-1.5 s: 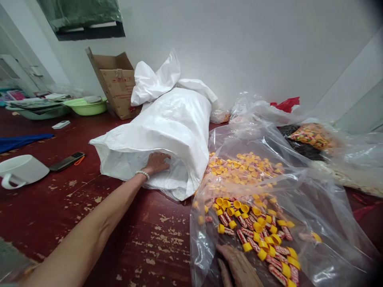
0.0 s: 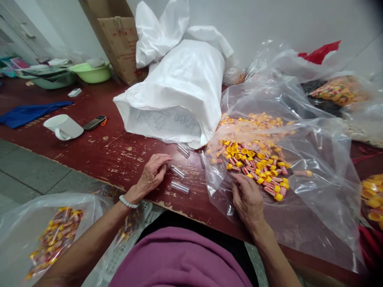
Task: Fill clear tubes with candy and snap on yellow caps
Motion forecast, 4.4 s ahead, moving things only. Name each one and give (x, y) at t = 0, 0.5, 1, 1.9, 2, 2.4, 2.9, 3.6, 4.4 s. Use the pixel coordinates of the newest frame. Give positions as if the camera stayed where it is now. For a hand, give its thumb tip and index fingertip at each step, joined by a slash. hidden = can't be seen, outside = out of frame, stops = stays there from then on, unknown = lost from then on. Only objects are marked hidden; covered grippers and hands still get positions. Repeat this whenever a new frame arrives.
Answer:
bunch of clear tubes: (177, 171) (174, 172) (174, 193) (187, 189) (189, 190) (200, 195) (210, 211) (203, 191) (205, 195)
red candy stick with yellow cap: hidden hidden hidden (245, 174) (234, 180) (208, 193) (216, 210) (208, 188) (206, 193)
left hand: (165, 166)/(173, 161) (171, 176)/(178, 169) (184, 204)/(190, 189) (200, 193)/(201, 184) (204, 195)/(205, 187) (210, 201)/(213, 195) (222, 217)/(223, 217) (212, 197)/(212, 196) (212, 199)/(211, 201)
right hand: (233, 187)/(228, 178) (187, 201)/(182, 190) (183, 199)/(181, 194) (245, 177)/(241, 169) (240, 185)/(232, 175) (224, 193)/(220, 181) (226, 181)/(220, 171) (238, 180)/(237, 175) (222, 198)/(213, 190)

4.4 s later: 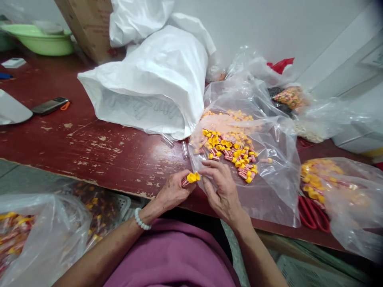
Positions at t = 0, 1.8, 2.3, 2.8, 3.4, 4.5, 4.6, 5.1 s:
pair of clear tubes: (168, 140) (168, 140) (167, 139) (166, 163) (171, 170) (171, 167) (171, 169) (179, 181)
clear plastic tube: (185, 149) (185, 149) (183, 149) (174, 160) hidden hidden hidden hidden
red candy stick with yellow cap: hidden hidden hidden hidden hidden (176, 163) (176, 164) (178, 173)
right hand: (205, 181)/(197, 173) (207, 170)/(204, 161) (184, 152)/(181, 145) (177, 163)/(179, 155) (211, 159)/(206, 152) (215, 157)/(213, 149) (218, 154)/(217, 150) (190, 186)/(177, 171)

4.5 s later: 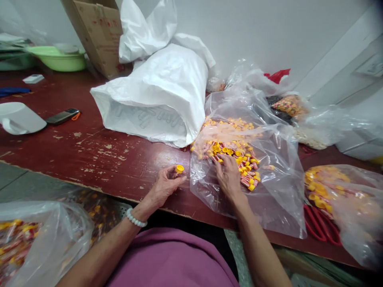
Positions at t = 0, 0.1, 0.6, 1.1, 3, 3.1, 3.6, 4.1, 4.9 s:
pair of clear tubes: (174, 174) (173, 176) (182, 188) (182, 192) hidden hidden hidden hidden hidden
red candy stick with yellow cap: (179, 170) (179, 171) (181, 180) (183, 189) hidden hidden hidden hidden hidden
left hand: (190, 177)/(186, 174) (188, 178)/(185, 175) (189, 189)/(192, 189) (189, 195)/(192, 193) unknown
right hand: (216, 164)/(214, 157) (220, 162)/(218, 157) (193, 193)/(179, 178) (186, 202)/(182, 193) (214, 169)/(221, 158) (214, 169)/(220, 158) (215, 169)/(220, 158) (215, 170)/(220, 158) (213, 171)/(218, 169)

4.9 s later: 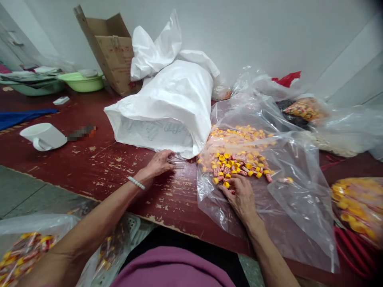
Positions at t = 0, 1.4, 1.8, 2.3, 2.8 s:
bunch of clear tubes: (178, 163) (185, 192) (190, 191) (193, 192) (195, 195)
left hand: (174, 166)/(176, 156) (193, 196)/(194, 194) (197, 196)/(199, 191) (201, 196)/(203, 192) (204, 199)/(203, 201)
right hand: (221, 184)/(227, 182) (196, 195)/(193, 189) (211, 192)/(208, 183) (240, 177)/(239, 180) (204, 195)/(201, 193)

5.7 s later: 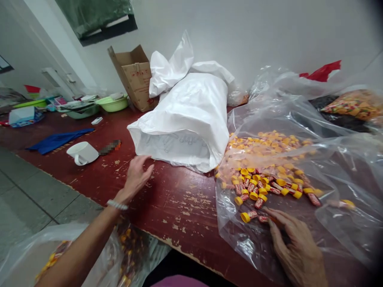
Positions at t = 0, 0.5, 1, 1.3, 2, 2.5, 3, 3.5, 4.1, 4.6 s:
bunch of clear tubes: hidden hidden (181, 169) (191, 199) (184, 198) (184, 198) (179, 199) (180, 199) (192, 204) (191, 206)
left hand: (152, 164)/(151, 157) (175, 145)/(172, 140) (181, 173)/(185, 165) (189, 202)/(197, 193) (181, 219)/(180, 203) (175, 197)/(175, 189) (169, 199)/(163, 191) (182, 209)/(185, 195) (200, 213)/(200, 201) (202, 216)/(200, 205)
right hand: (270, 223)/(266, 210) (272, 222)/(269, 211) (270, 223)/(266, 211) (249, 219)/(237, 204) (191, 163)/(190, 159) (206, 191)/(201, 184) (188, 199)/(186, 187) (188, 203)/(187, 189) (202, 225)/(200, 201) (250, 220)/(242, 209)

